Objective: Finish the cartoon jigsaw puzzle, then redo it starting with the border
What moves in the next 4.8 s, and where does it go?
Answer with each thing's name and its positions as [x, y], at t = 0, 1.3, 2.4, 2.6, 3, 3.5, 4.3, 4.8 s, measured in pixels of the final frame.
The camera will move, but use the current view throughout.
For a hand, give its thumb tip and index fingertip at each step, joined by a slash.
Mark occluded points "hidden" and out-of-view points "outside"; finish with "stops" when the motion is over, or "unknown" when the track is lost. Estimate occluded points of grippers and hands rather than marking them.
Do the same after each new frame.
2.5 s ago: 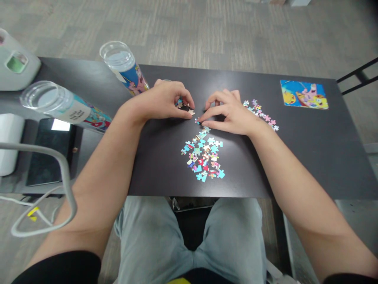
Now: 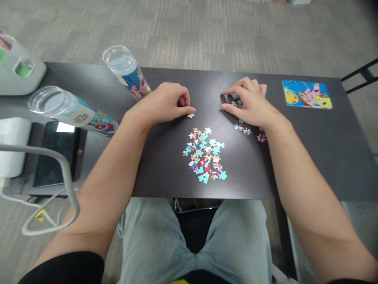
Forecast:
blue patterned puzzle piece: hidden [206, 109] hidden hidden [197, 102] [203, 109] [204, 111] [198, 109]
left hand: [191, 111]/[185, 109] [210, 120]/[208, 114] [204, 113]/[202, 107] [193, 105]/[198, 96] [197, 107]/[199, 95] [200, 110]/[199, 99] [197, 115]/[193, 109] [194, 89]/[192, 91]
right hand: [222, 106]/[219, 98] [205, 110]/[208, 107] [205, 120]/[205, 116] [207, 121]/[206, 118] [214, 116]/[208, 115] [208, 117]/[209, 113] [209, 113]/[202, 110] [200, 123]/[194, 115]

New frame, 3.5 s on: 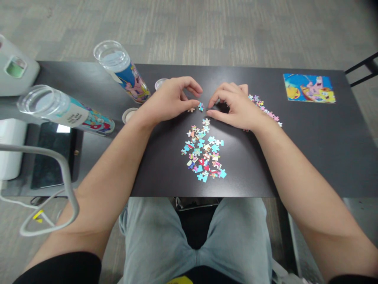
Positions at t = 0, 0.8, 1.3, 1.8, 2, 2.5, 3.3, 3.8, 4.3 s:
left hand: [198, 107]/[197, 96] [195, 113]/[191, 106] [191, 85]/[189, 88] [189, 103]/[190, 110] [190, 117]/[193, 120] [192, 139]/[194, 121] [211, 166]/[191, 127] [204, 157]/[190, 128] [200, 152]/[192, 127]
right hand: [207, 115]/[208, 110] [208, 110]/[201, 107] [198, 121]/[192, 112] [223, 124]/[221, 99] [220, 119]/[220, 97] [238, 102]/[229, 94] [243, 124]/[270, 97] unknown

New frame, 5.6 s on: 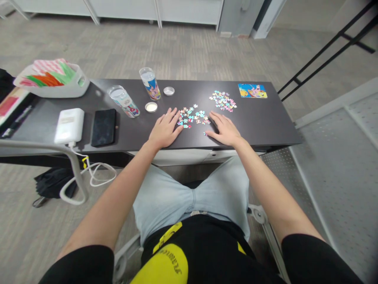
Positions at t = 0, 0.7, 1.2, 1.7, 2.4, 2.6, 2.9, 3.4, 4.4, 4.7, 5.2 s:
turquoise puzzle piece: [206, 133] [205, 128] [204, 129] [208, 127] hidden hidden hidden [209, 126] [209, 125] [210, 124] [212, 122]
left hand: [182, 126]/[180, 112] [186, 138]/[188, 130] [191, 133]/[190, 132] [184, 130]/[188, 127] [188, 128]/[192, 120] [189, 128]/[193, 124] [190, 129]/[192, 127] [186, 129]/[190, 129] [188, 127]/[189, 124] [184, 124]/[187, 121] [181, 129]/[181, 124]
right hand: [205, 131]/[207, 114] [207, 131]/[205, 128] [205, 130]/[202, 128] [208, 130]/[206, 127] [199, 130]/[196, 129] [198, 131]/[197, 127] [197, 136]/[195, 131] [208, 130]/[206, 124] [208, 128]/[205, 125] [211, 126]/[209, 123] [207, 125]/[205, 120]

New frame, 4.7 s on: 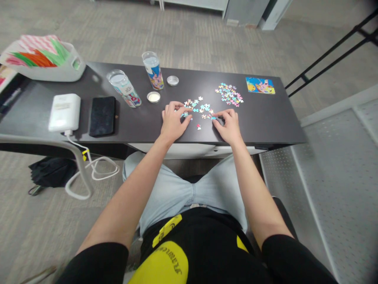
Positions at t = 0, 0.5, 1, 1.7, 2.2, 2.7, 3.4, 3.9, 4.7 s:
white and pink puzzle piece: hidden hidden [210, 118] [210, 118] [210, 118] [210, 118] [210, 125] stops
left hand: [187, 117]/[190, 114] [184, 122]/[184, 117] [183, 121]/[183, 117] [175, 117]/[176, 113] [180, 121]/[179, 111] [181, 120]/[178, 111] [193, 124]/[183, 110] [193, 127]/[183, 111] [191, 123]/[183, 111]
right hand: [215, 121]/[212, 118] [211, 119]/[209, 114] [217, 118]/[211, 116] [218, 117]/[215, 116] [217, 113]/[215, 113] [214, 114]/[211, 112] [210, 126]/[209, 125] [216, 116]/[213, 114] [221, 123]/[216, 122]

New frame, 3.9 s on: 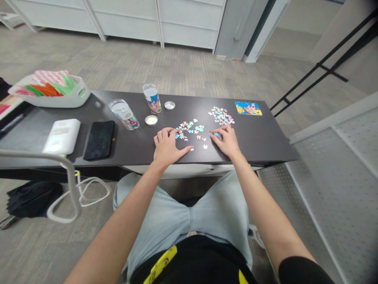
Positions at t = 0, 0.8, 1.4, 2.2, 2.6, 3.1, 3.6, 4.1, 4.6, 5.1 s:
blue and purple puzzle piece: hidden hidden hidden [170, 134] [168, 139] [165, 147] [169, 149] [185, 148] stops
pink patterned puzzle piece: hidden [215, 144] [221, 144] stops
left hand: [190, 146]/[180, 132] [188, 144]/[180, 132] [184, 141]/[176, 130] [169, 138]/[171, 133] [164, 134]/[171, 129] [166, 147]/[163, 146] [167, 152]/[168, 147] [184, 151]/[183, 147] [187, 150]/[186, 146] [188, 147]/[186, 147]
right hand: [211, 136]/[208, 134] [216, 143]/[211, 142] [216, 146]/[214, 143] [225, 138]/[223, 138] stops

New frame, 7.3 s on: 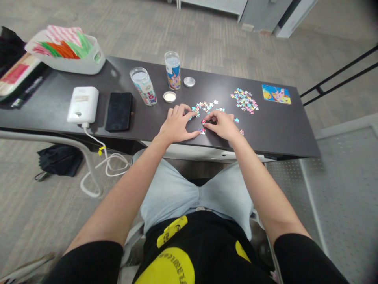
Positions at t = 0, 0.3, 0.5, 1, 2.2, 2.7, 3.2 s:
left hand: [196, 132]/[195, 115] [196, 130]/[195, 115] [195, 131]/[195, 114] [195, 131]/[195, 114] [198, 135]/[201, 132] stops
right hand: [204, 125]/[205, 123] [201, 123]/[201, 119] [200, 124]/[199, 123] [201, 127]/[201, 126] [238, 127]/[238, 124] [211, 108]/[208, 106] [211, 109]/[208, 108]

